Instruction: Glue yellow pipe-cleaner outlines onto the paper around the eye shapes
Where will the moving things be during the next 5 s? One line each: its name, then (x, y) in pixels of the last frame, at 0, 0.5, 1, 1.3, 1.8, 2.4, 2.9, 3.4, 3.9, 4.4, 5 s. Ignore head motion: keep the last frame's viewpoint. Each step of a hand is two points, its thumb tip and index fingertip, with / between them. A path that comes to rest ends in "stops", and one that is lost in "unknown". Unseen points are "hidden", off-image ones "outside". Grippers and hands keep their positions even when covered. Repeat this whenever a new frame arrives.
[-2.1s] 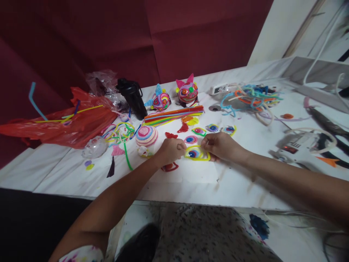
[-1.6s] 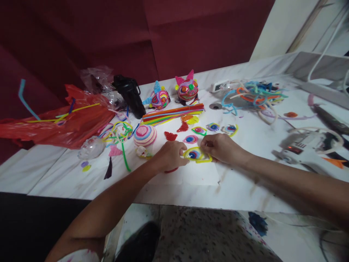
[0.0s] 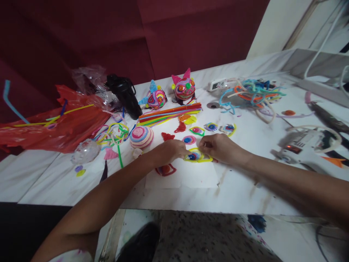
yellow pipe cleaner: (198, 156) (198, 156) (201, 157) (201, 157) (198, 159) (194, 160) (194, 157) (194, 157) (193, 158) (192, 158) (195, 158)
left hand: (186, 155)/(190, 157) (186, 156)/(192, 160) (191, 169)/(192, 157) (190, 168)/(191, 157) (191, 168)/(190, 160) (191, 168)/(187, 163) (194, 159)/(192, 160) (188, 158)/(191, 160) (185, 159)/(193, 151) (184, 159)/(191, 149) unknown
right hand: (203, 150)/(202, 152) (203, 150)/(202, 152) (207, 151)/(200, 153) (211, 157)/(203, 161) (210, 162)/(204, 166) (202, 159)/(198, 160) (198, 159)/(202, 164) (201, 157)/(202, 164) (201, 156)/(202, 163) (200, 156)/(202, 162) (203, 154)/(198, 159)

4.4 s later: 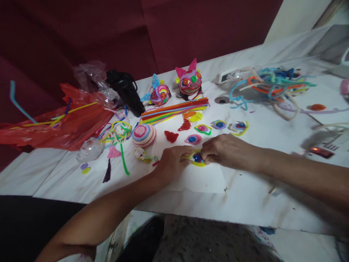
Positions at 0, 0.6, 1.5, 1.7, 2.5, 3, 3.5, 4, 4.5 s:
yellow pipe cleaner: (196, 159) (200, 159) (201, 155) (202, 155) (196, 157) (195, 158) (192, 158) stops
right hand: (206, 157)/(208, 164) (208, 156)/(203, 161) (223, 175)/(209, 167) (226, 173)/(209, 165) (215, 167)/(199, 158) (215, 169)/(198, 161) stops

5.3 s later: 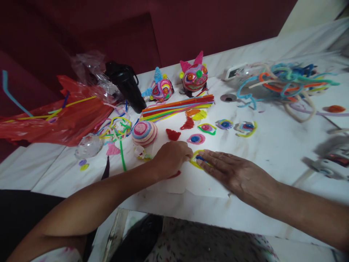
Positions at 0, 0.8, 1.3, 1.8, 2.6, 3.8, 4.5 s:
yellow pipe cleaner: (195, 159) (194, 159) (194, 159) (196, 160) (202, 162) stops
left hand: (188, 157)/(189, 162) (189, 157)/(190, 162) (186, 163)/(191, 153) (188, 163)/(191, 159) stops
right hand: (221, 170)/(199, 163) (219, 172)/(200, 164) (219, 171)/(199, 164) (220, 169)/(199, 164) (208, 170)/(198, 155) (213, 163)/(198, 146) (214, 163)/(199, 148)

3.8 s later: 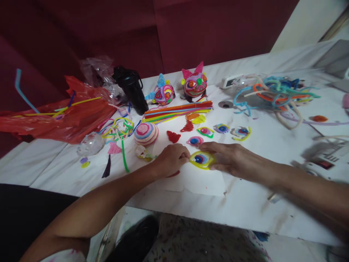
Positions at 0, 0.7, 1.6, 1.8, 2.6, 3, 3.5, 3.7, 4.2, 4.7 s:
left hand: (186, 160)/(189, 160) (185, 159)/(189, 160) (193, 165)/(190, 161) (191, 164)/(190, 161) (190, 162)/(189, 160) (191, 162)/(196, 155) (194, 162)/(195, 163) (193, 163)/(195, 163) (191, 160)/(191, 163) (192, 158)/(193, 163)
right hand: (210, 163)/(197, 147) (212, 163)/(198, 149) (213, 163)/(197, 153) (212, 162)/(197, 152) (213, 162)/(196, 151) (213, 162)/(196, 150) (216, 164)/(199, 149) (223, 161)/(209, 150) outside outside

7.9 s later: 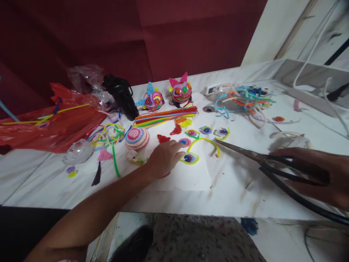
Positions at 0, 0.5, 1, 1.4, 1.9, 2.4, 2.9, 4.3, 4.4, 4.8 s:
large black scissors: (273, 164) (265, 138) (252, 96) (246, 101) (224, 110) (200, 116) (196, 117) (208, 112) stops
left hand: (184, 152)/(185, 149) (220, 153)/(219, 146) (205, 138)/(207, 146) (191, 141)/(192, 143) (207, 196)/(196, 166) (209, 200)/(196, 166) (210, 200)/(196, 166) (211, 194)/(198, 163) stops

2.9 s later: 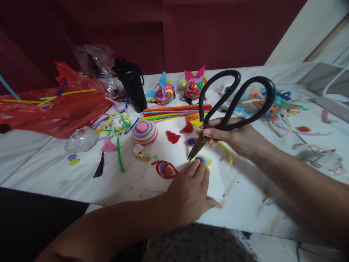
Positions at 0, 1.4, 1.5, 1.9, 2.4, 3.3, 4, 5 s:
large black scissors: (222, 116) (235, 112) (235, 112) (239, 113) (253, 115) (283, 124) (297, 135) (294, 156)
left hand: (220, 208)/(207, 170) (223, 202)/(211, 166) (223, 202)/(211, 166) (224, 202)/(211, 166) (223, 201)/(212, 165) (222, 200)/(212, 165) (225, 202)/(213, 165) (195, 160)/(206, 163)
right hand: (202, 133)/(203, 134) (214, 126)/(214, 128) (214, 127)/(214, 129) (216, 127)/(217, 130) (226, 128)/(223, 128) (243, 136)/(241, 140) (252, 143)/(255, 153) (249, 160)/(254, 172)

